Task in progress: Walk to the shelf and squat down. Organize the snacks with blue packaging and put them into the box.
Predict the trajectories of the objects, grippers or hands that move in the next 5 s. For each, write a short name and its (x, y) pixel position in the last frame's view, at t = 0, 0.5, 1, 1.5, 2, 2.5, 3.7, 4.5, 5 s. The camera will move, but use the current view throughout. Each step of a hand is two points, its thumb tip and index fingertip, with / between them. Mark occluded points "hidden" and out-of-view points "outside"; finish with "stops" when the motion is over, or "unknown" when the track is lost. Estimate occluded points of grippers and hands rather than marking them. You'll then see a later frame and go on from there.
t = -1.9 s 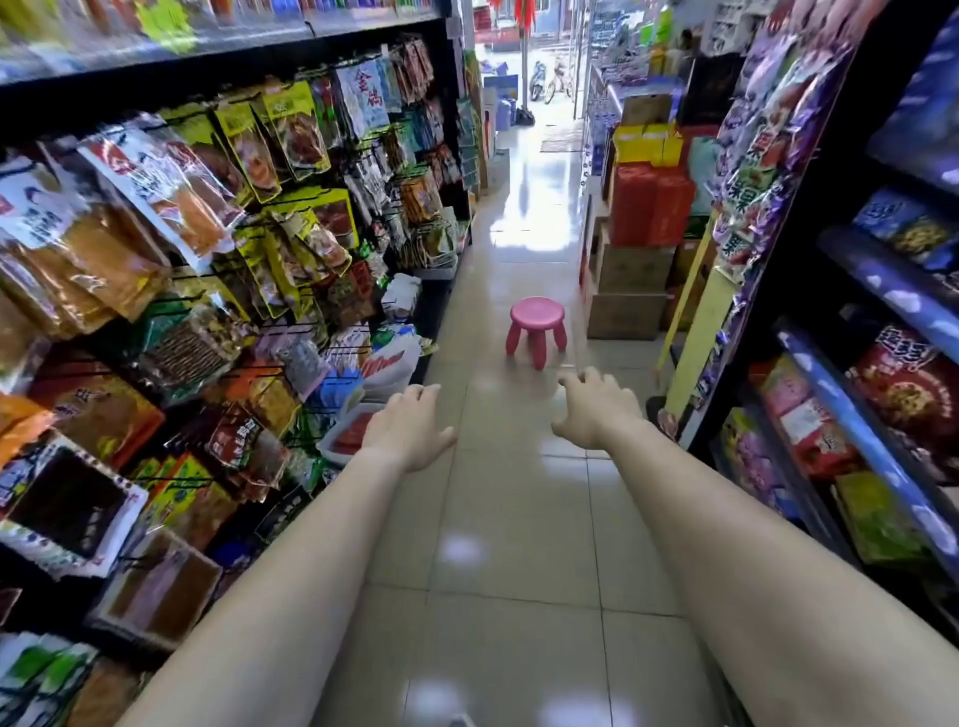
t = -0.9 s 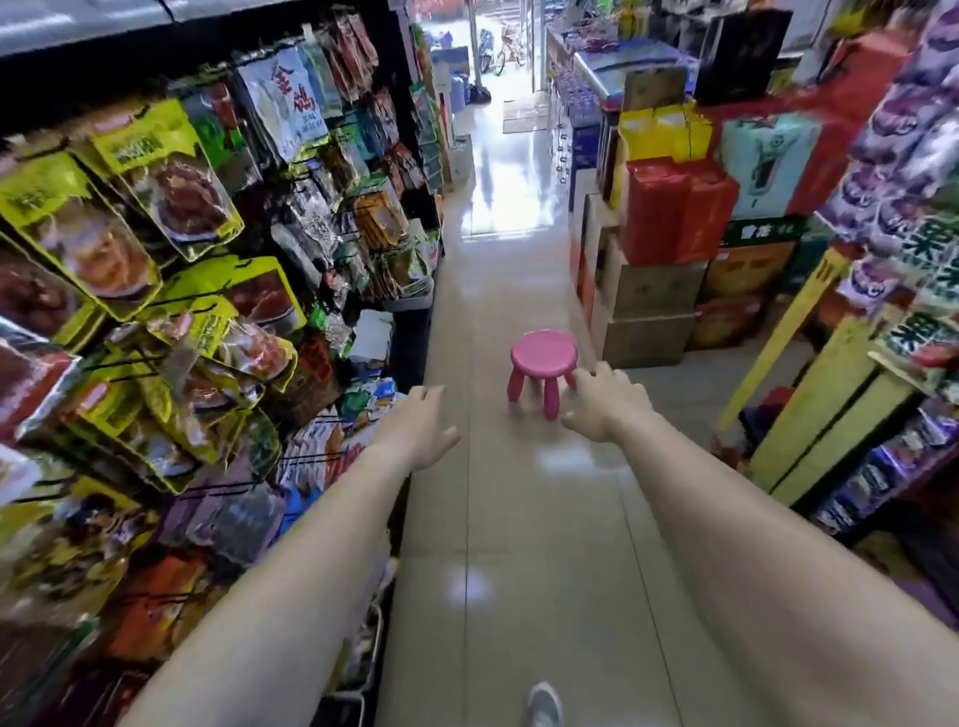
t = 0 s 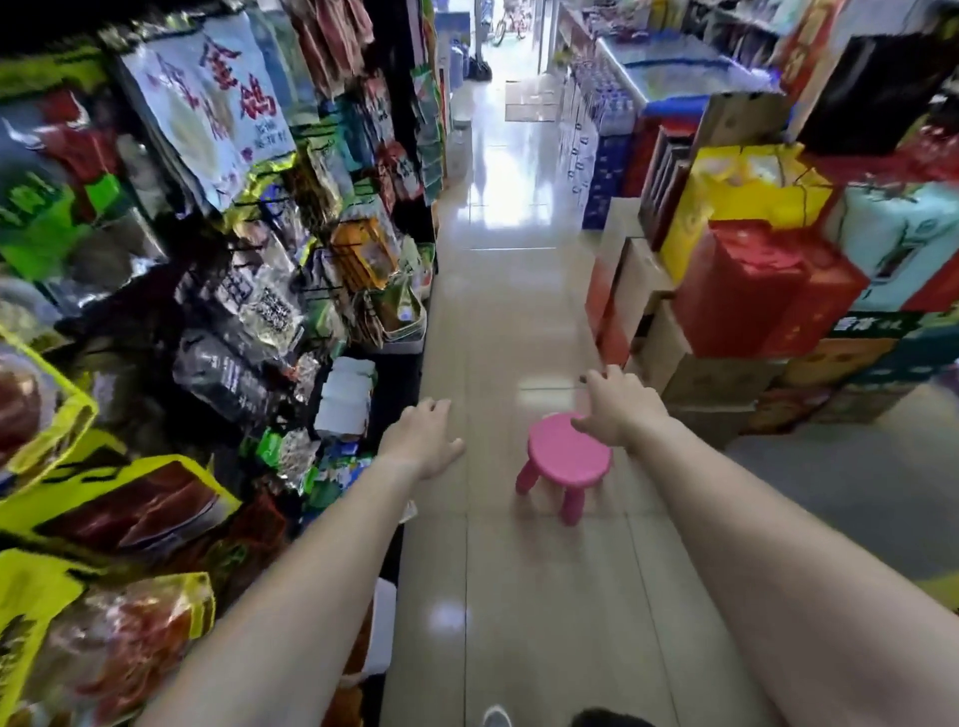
left hand: (460, 439)/(446, 403) (453, 312)/(444, 294) (444, 237)/(437, 229) (445, 188)/(440, 185) (449, 172)/(437, 170) (436, 195)/(418, 196) (429, 305)/(407, 316) (426, 449)/(404, 455) (412, 435)/(390, 440)
right hand: (571, 419)/(586, 377) (526, 299)/(538, 279) (492, 228)/(498, 210) (483, 173)/(490, 164) (476, 159)/(473, 154) (445, 179)/(430, 178) (435, 283)/(413, 288) (428, 421)/(408, 418) (429, 419)/(409, 416)

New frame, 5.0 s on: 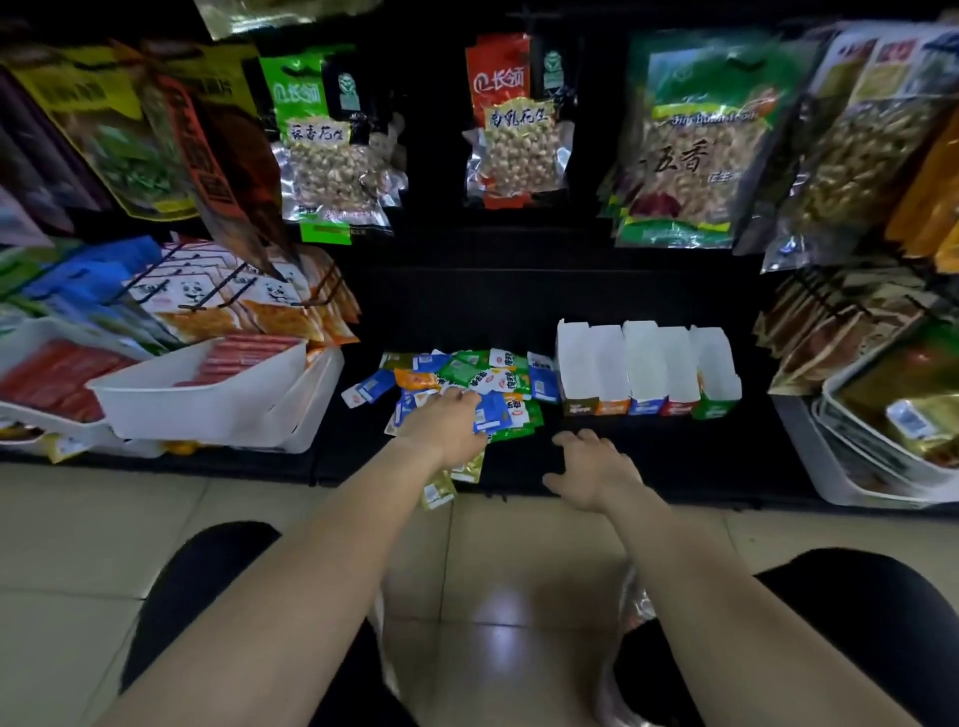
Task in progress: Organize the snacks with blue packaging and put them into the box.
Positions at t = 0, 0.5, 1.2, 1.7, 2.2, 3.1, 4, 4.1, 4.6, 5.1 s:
blue snack packet: (491, 414) (491, 414) (479, 409) (496, 427) (474, 423) (480, 440) (457, 418) (456, 419) (464, 427) (484, 412)
blue snack packet: hidden hidden hidden hidden (498, 409) (516, 430) (477, 428) (475, 428) (481, 437) (503, 425)
blue snack packet: (542, 378) (542, 378) (542, 378) (542, 378) (542, 378) (542, 378) (542, 372) (544, 374) (549, 431) (561, 425)
left hand: (485, 434)/(475, 390) (448, 436)/(442, 411) (456, 444)/(451, 421) (475, 431)/(467, 416) (469, 432)/(470, 429) (478, 446)/(483, 443) (473, 424)/(465, 424) (471, 426)/(464, 424) (478, 434)/(472, 432) (502, 418)/(497, 416)
right hand: (545, 478)/(556, 435) (495, 430)/(506, 407) (477, 425)/(500, 403) (499, 435)/(505, 435) (499, 437)/(493, 429) (528, 451)/(527, 447) (527, 409)/(537, 383) (526, 404)/(541, 387) (544, 445)/(559, 429) (565, 427)/(563, 423)

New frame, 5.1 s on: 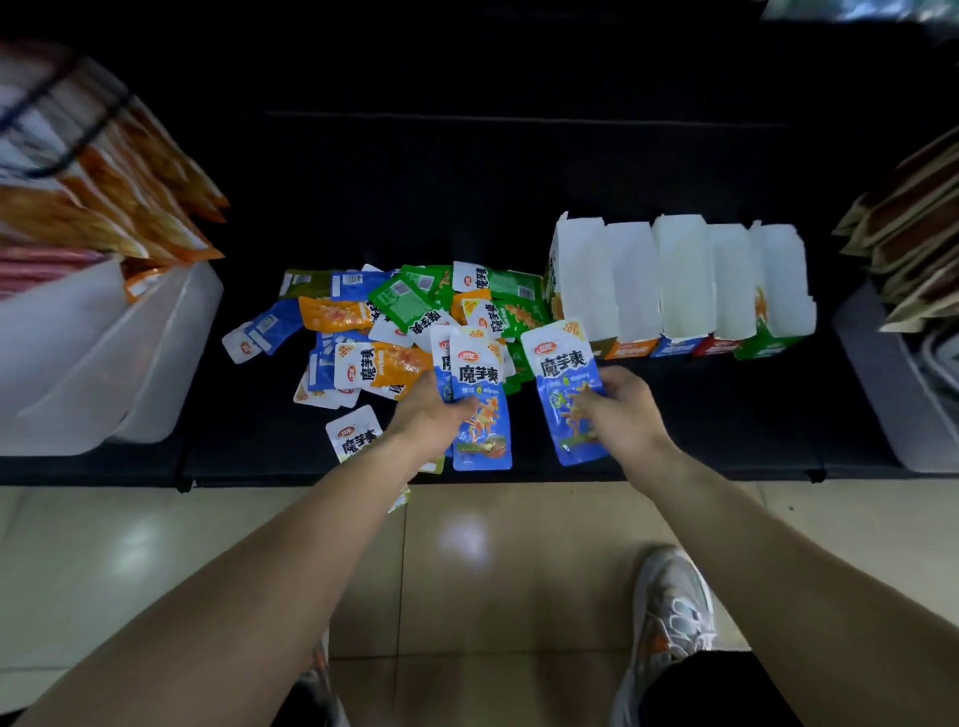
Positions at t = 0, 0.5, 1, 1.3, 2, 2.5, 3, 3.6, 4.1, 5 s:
blue snack packet: (447, 382) (401, 417) (265, 407) (174, 428) (258, 436) (230, 447) (220, 464) (180, 505) (179, 523) (197, 511)
blue snack packet: (568, 391) (505, 407) (286, 412) (182, 427) (265, 434) (237, 444) (225, 461) (181, 502) (180, 521) (197, 509)
blue snack packet: hidden hidden hidden hidden (328, 376) (297, 409) (291, 440) (273, 456) (263, 443) (255, 448)
left hand: (478, 391)/(469, 385) (439, 376)/(440, 347) (291, 408)/(291, 372) (188, 422)/(195, 399) (262, 431)/(255, 427) (231, 441)/(219, 436) (218, 462)/(207, 456) (178, 502)/(171, 495) (176, 524)/(169, 515) (193, 508)/(185, 500)
right hand: (581, 401)/(577, 394) (490, 429)/(499, 381) (349, 388)/(365, 434) (338, 403)/(338, 376) (345, 400)/(341, 365) (307, 411)/(306, 378) (284, 462)/(286, 418) (285, 465)/(284, 431) (259, 517)/(258, 472) (292, 468)/(276, 437)

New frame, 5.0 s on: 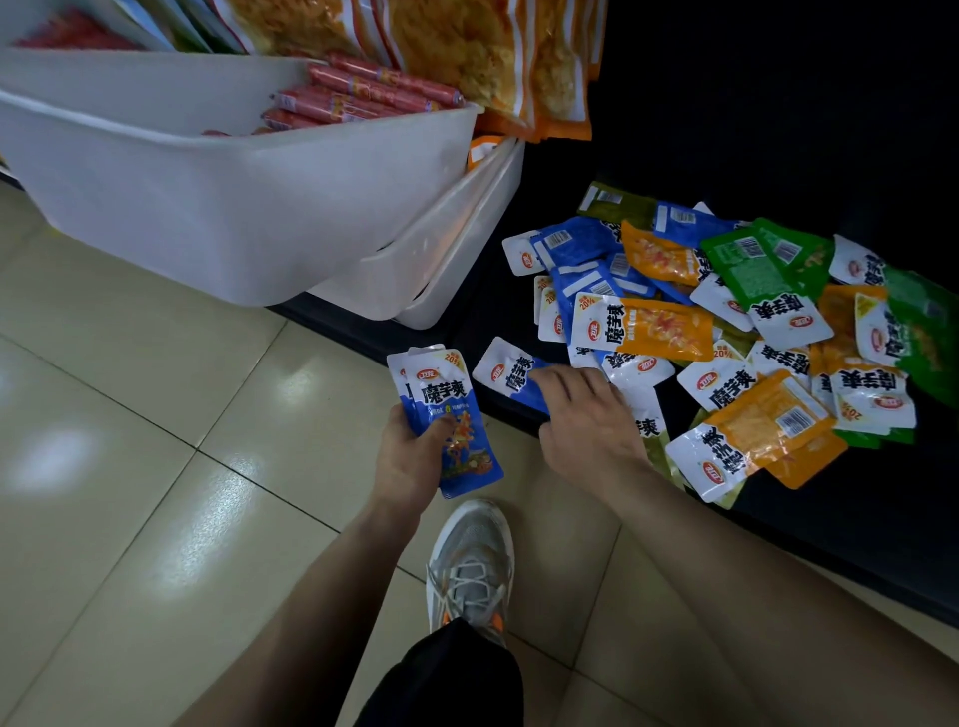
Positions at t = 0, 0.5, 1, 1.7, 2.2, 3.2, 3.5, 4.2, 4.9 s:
blue snack packet: (444, 421) (475, 402) (489, 398) (481, 405) (467, 404) (888, 303) hidden outside outside
blue snack packet: (451, 423) (484, 403) hidden hidden hidden hidden hidden hidden hidden
blue snack packet: (518, 378) (547, 402) (528, 403) (493, 404) (478, 403) (955, 297) hidden hidden hidden
blue snack packet: (590, 297) (590, 297) (590, 297) (606, 316) (525, 336) hidden hidden hidden hidden
blue snack packet: hidden hidden hidden (577, 332) (503, 304) (535, 334) (547, 345) stops
left hand: (442, 417)/(436, 404) (479, 399)/(471, 386) (518, 394)/(502, 383) (494, 396)/(483, 387) (483, 395)/(466, 387) outside/(946, 280) unknown
right hand: (554, 420)/(542, 375) (553, 400)/(563, 384) (535, 403)/(555, 402) (614, 370)/(628, 329) (540, 389)/(548, 348) outside unknown

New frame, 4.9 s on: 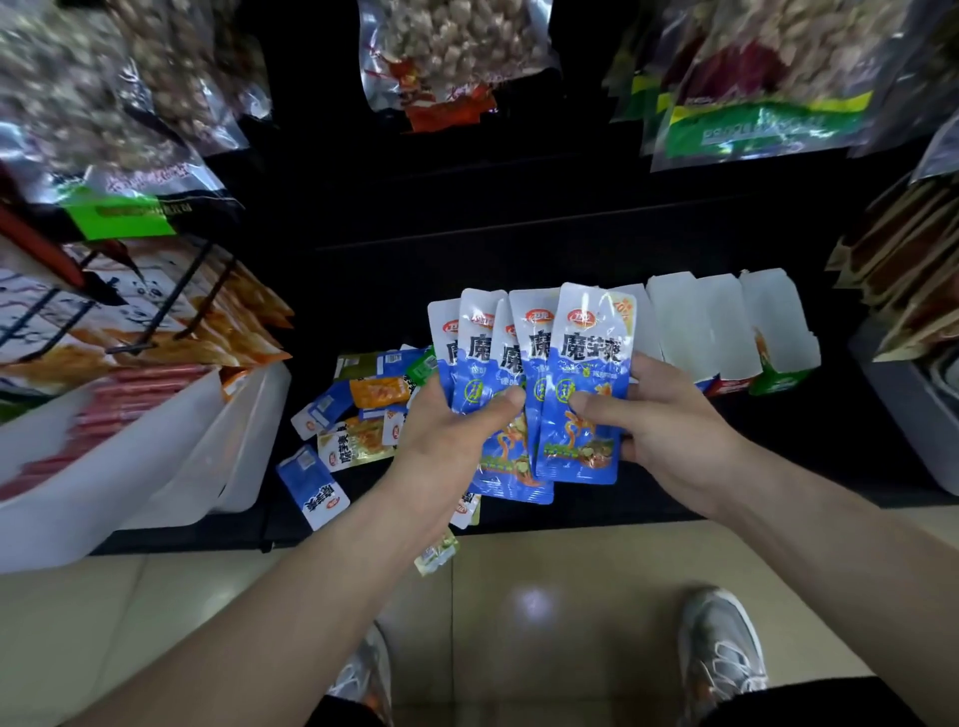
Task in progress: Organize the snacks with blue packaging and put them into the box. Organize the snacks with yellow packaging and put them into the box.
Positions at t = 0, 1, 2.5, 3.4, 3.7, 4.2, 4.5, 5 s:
blue snack packet: (482, 393) (572, 409) (687, 314) (669, 312) stops
blue snack packet: (586, 384) (594, 409) (697, 319) hidden hidden hidden hidden hidden
yellow snack packet: (436, 552) (436, 552) (436, 552) (436, 552) (436, 552) (436, 552) (436, 552) (423, 510)
orange snack packet: (467, 472) (467, 472) (467, 472) (467, 472) (467, 472) (467, 472) (467, 472) (494, 456)
left hand: (534, 381)/(503, 361) (608, 406)/(584, 383) (694, 327)/(671, 296) (626, 336)/(610, 294) (487, 401)/(470, 351) (360, 538)/(358, 486) (391, 538)/(382, 511) (419, 534)/(414, 501)
right hand: (571, 401)/(564, 373) (598, 401)/(573, 400) (690, 399)/(682, 373) (663, 381)/(654, 345) (572, 383)/(568, 349) (474, 511)/(471, 460) (440, 538)/(426, 504) (468, 522)/(456, 485)

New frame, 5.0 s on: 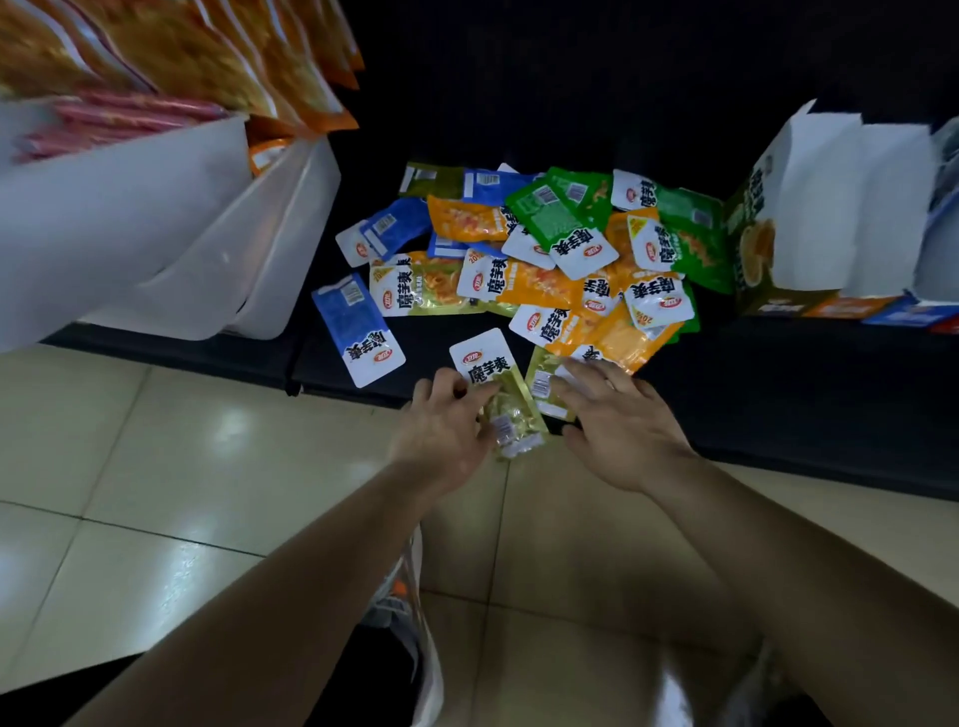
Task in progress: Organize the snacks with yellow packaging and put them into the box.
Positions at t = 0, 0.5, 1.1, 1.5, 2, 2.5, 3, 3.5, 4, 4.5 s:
yellow snack packet: (501, 393) (479, 370) (475, 371) (489, 360) (493, 332) (445, 284) (384, 368) (409, 379) (418, 396) (395, 387)
yellow snack packet: (548, 382) (548, 382) (582, 368) (576, 376) (675, 336) (577, 177) (417, 337) (436, 351) (440, 368) (411, 363)
yellow snack packet: hidden (527, 316) (527, 316) (527, 316) (522, 315) (518, 314) (513, 314) (500, 370) (517, 364) (509, 374)
orange snack packet: (617, 345) (756, 366) stops
orange snack packet: (647, 345) (598, 366) (688, 346) stops
left hand: (494, 421)/(492, 379) (506, 423)/(471, 366) (458, 411)/(463, 374) (453, 405)/(472, 359) (490, 343)/(480, 284) (475, 309)/(464, 219) (394, 385)/(408, 346) (411, 383)/(404, 364) (423, 399)/(414, 376) (396, 387)/(390, 367)
right hand: (565, 422)/(553, 371) (550, 446)/(540, 389) (549, 445)/(561, 375) (598, 437)/(591, 390) (647, 339)/(645, 330) (485, 329)/(533, 363) (519, 371)/(526, 320) (515, 396)/(514, 354) (533, 372)/(529, 351) (514, 380)/(544, 337)

